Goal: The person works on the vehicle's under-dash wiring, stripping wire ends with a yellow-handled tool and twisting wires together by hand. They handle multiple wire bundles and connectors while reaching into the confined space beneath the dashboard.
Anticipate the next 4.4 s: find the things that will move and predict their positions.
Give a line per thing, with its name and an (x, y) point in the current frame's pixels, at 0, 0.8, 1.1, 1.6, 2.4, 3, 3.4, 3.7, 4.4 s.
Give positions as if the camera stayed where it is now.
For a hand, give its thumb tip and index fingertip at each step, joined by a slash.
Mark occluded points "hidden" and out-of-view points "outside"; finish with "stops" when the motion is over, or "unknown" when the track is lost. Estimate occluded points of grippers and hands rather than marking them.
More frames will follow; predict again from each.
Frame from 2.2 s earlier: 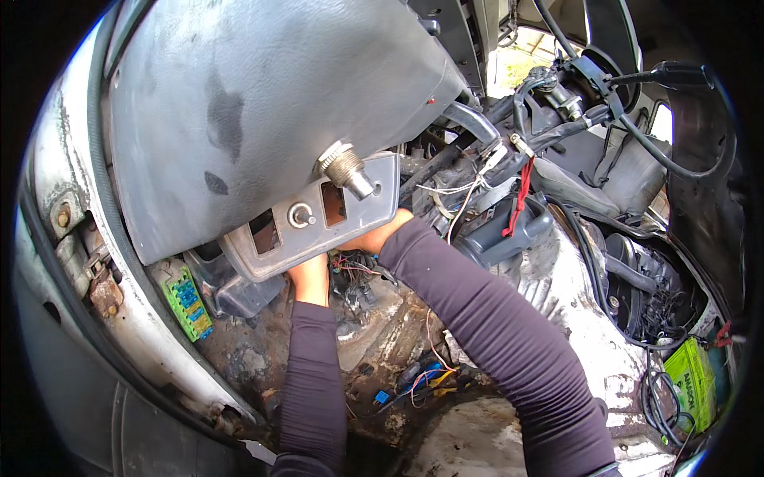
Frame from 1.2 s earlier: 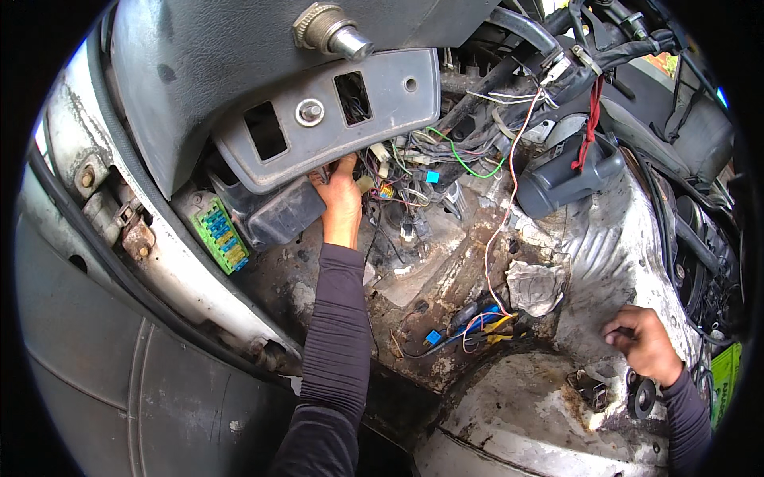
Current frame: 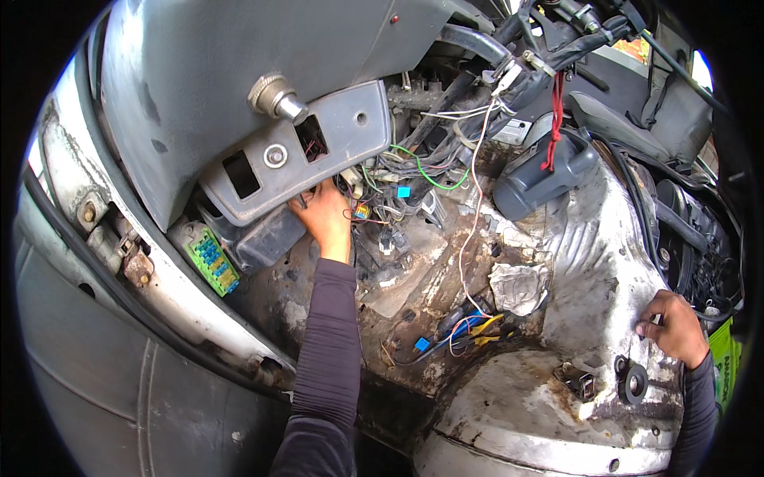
thin black wires: hidden hidden hidden (338, 290) (343, 220) (297, 247) (277, 258) (273, 255) (350, 224)
left hand: (321, 166)/(312, 159) (367, 248)/(334, 214) (349, 252)/(342, 231) (344, 309)/(352, 296) (353, 218)/(340, 217) (298, 203)/(314, 198) (280, 192)/(288, 192) (276, 216)/(287, 220) (324, 212)/(334, 202)
right hand: (643, 334)/(648, 322) (635, 311)/(639, 300) (579, 321)/(585, 307) (451, 294)/(450, 289) (411, 225)/(415, 220) (346, 278)/(357, 287) (327, 292)/(335, 294) (331, 270)/(335, 270) (347, 184)/(345, 197)

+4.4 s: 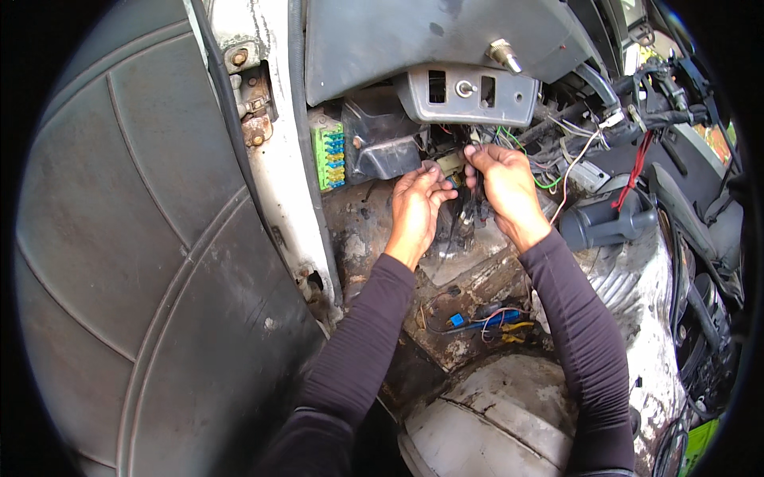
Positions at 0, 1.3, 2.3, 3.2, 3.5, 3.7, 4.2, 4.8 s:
yellow-handled cutting pliers: (512, 332) (512, 332) (510, 333) (579, 265) (609, 214) (612, 219) (480, 296) (465, 298)
thin black wires: (451, 181) (454, 201) (421, 227) (386, 216) (389, 216) (389, 212) (402, 208) (417, 223)
left hand: (432, 163)/(442, 159) (488, 234)/(489, 232) (419, 214)/(452, 204) (382, 216)/(402, 205) (381, 215)/(404, 204) (386, 209)/(407, 195) (402, 193)/(418, 180) (417, 206)/(433, 195)
right hand: (465, 147)/(458, 157) (448, 152)/(444, 162) (514, 337)/(513, 325) (589, 266)/(585, 263) (620, 220)/(605, 204) (614, 234)/(601, 230) (479, 321)/(484, 305) (464, 320)/(471, 307)

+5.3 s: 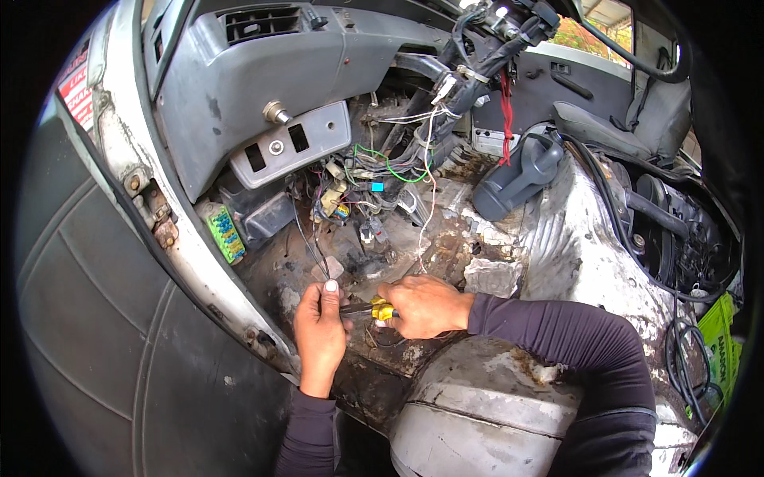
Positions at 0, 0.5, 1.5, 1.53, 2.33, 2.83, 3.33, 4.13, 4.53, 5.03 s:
yellow-handled cutting pliers: (380, 310) (436, 317) (458, 323) (458, 323) (458, 323) (458, 323) (458, 323) (470, 316) (472, 315) (373, 360)
thin black wires: (322, 265) (345, 310) (399, 183) (404, 176) (360, 191) (367, 203) (383, 275) (342, 349) (343, 348) (333, 374)
left hand: (331, 282)/(343, 298) (350, 318)/(350, 316) (352, 319)/(366, 315) (335, 314)/(349, 318) (277, 247)/(291, 244) (295, 283)/(303, 283) (375, 281)/(374, 266) (316, 393)/(324, 391) (306, 396)/(316, 395) (325, 378)/(332, 376)
right hand: (385, 323)/(392, 302) (452, 331)/(463, 323) (416, 116)/(413, 132) (428, 102)/(425, 116) (442, 140)/(449, 138) (442, 144)/(443, 146) (398, 271)/(394, 268) (483, 317)/(481, 309) (503, 321)/(501, 299) (384, 379)/(379, 374)

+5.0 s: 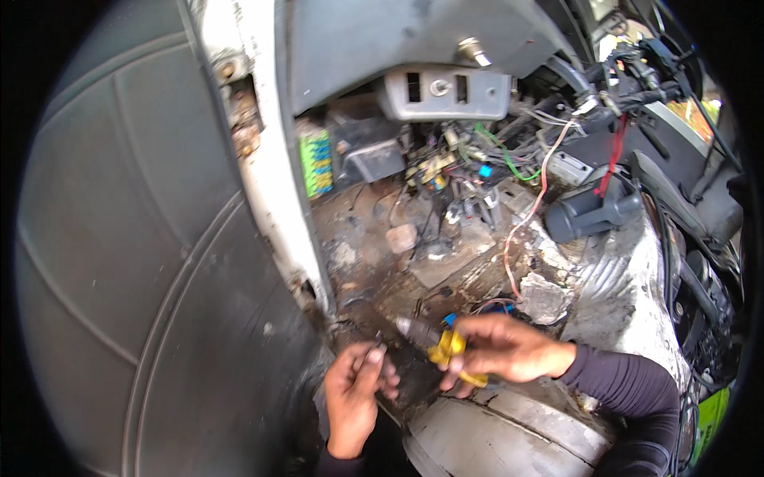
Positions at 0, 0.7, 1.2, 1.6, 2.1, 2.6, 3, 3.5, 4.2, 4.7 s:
yellow-handled cutting pliers: (446, 347) (451, 317) (458, 305) (461, 303) (458, 292) (469, 279) (487, 247) (486, 237) (492, 244) (454, 285)
thin black wires: (384, 348) (416, 335) (420, 328) (430, 328) (429, 296) (425, 262) (427, 308) (437, 295) (437, 302) (422, 317)
left hand: (376, 352)/(382, 350) (400, 310)/(396, 296) (397, 306)/(402, 304) (420, 292)/(397, 306) (424, 270)/(402, 284) (431, 259)/(417, 261) (436, 222)/(430, 210) (435, 203)/(431, 208) (452, 236)/(428, 240) (421, 270)/(404, 282)
right hand: (453, 370)/(443, 362) (459, 341)/(471, 318) (473, 331)/(476, 306) (460, 332)/(465, 322) (448, 315)/(459, 306) (458, 302)/(471, 299) (481, 272)/(488, 251) (479, 269)/(491, 246) (481, 271)/(485, 274) (449, 308)/(465, 306)

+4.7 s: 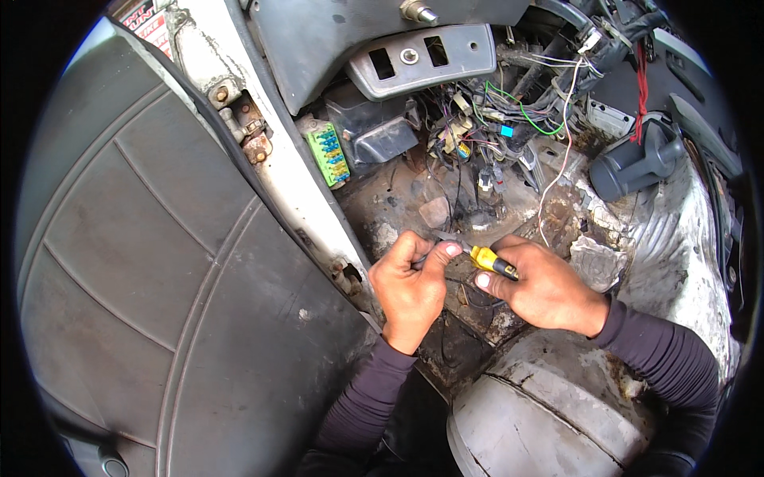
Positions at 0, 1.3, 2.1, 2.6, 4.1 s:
yellow-handled cutting pliers: (482, 256) (540, 314) (573, 290) stops
thin black wires: (454, 292) (441, 304) (554, 104) (548, 155) (527, 179)
long pink-white wire: (549, 191) (549, 191) (549, 191) (551, 188) (586, 266)
white wires with connector: (559, 62) (559, 62) (565, 70) (568, 69) (577, 74)
left hand: (449, 243)/(433, 257) (423, 232)/(425, 229) (555, 95)/(556, 76) (574, 98)/(576, 81) (553, 126)/(553, 103)
right hand: (480, 281)/(500, 278) (535, 330)/(550, 318) (570, 96)/(584, 100) (581, 95)/(586, 95) (619, 200)/(625, 213)

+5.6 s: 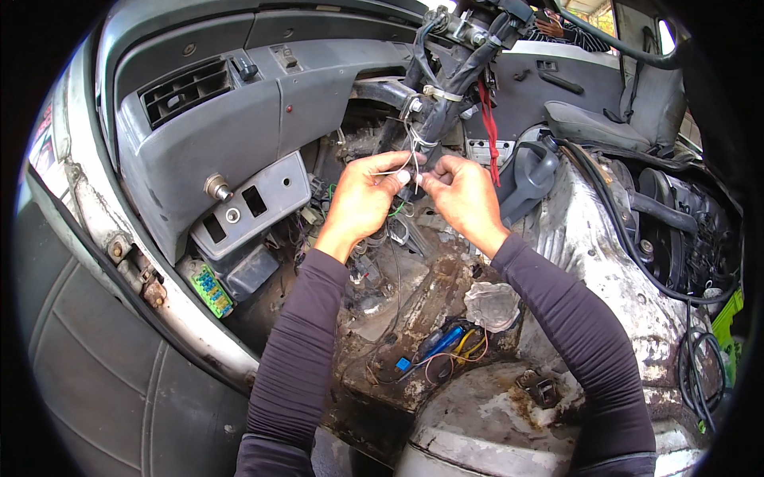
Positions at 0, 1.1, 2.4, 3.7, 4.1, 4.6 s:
thin black wires: (395, 256) (389, 287) (402, 265) (426, 221) (421, 277) (421, 182)
white wires with connector: (413, 153) (415, 154) (414, 147) (430, 150) (431, 145) (423, 139)
left hand: (406, 177)/(418, 160) (405, 207)/(410, 194) (407, 176)/(409, 156) (416, 221)/(411, 188) (418, 173)/(418, 157) (409, 171)/(406, 160)
right hand: (423, 180)/(434, 182) (413, 182)/(412, 178) (424, 165)/(425, 154) (432, 177)/(433, 178) (436, 162)/(437, 153) (433, 173)/(426, 151)

